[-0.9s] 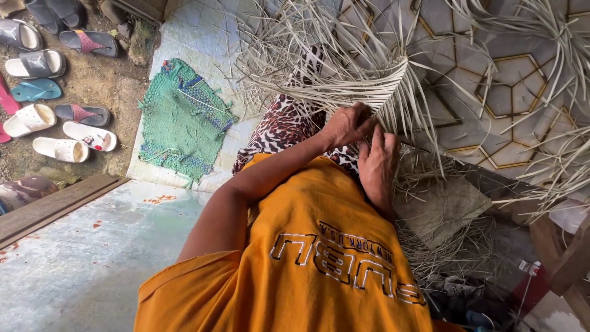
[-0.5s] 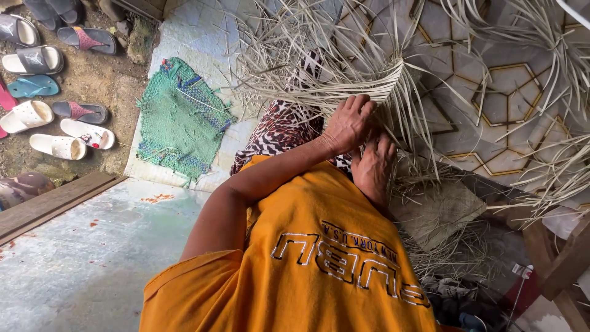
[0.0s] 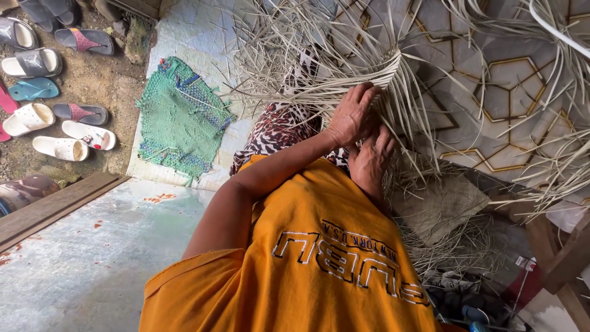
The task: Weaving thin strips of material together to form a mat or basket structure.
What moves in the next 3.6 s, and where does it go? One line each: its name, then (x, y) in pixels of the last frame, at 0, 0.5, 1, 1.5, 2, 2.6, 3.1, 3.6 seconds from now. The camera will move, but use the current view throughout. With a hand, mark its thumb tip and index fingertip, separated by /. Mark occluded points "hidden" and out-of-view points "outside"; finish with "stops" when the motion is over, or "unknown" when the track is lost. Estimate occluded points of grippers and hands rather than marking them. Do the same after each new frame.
partly woven straw piece with loose strips: (384, 90) (382, 86) (384, 78) (386, 81) (385, 81) (386, 83) stops
left hand: (372, 119)/(379, 87) (377, 101)/(383, 58) (380, 38)/(378, 37) (349, 71)/(350, 74) (364, 104)/(368, 97) (362, 108)/(366, 103) (360, 100)/(362, 100) (357, 101)/(358, 104)
right hand: (348, 144)/(370, 128) (348, 137)/(371, 119) (350, 128)/(369, 113) (356, 124)/(374, 109) (358, 123)/(369, 110) (359, 124)/(365, 116) (384, 119)/(385, 110) (378, 102)/(393, 90)

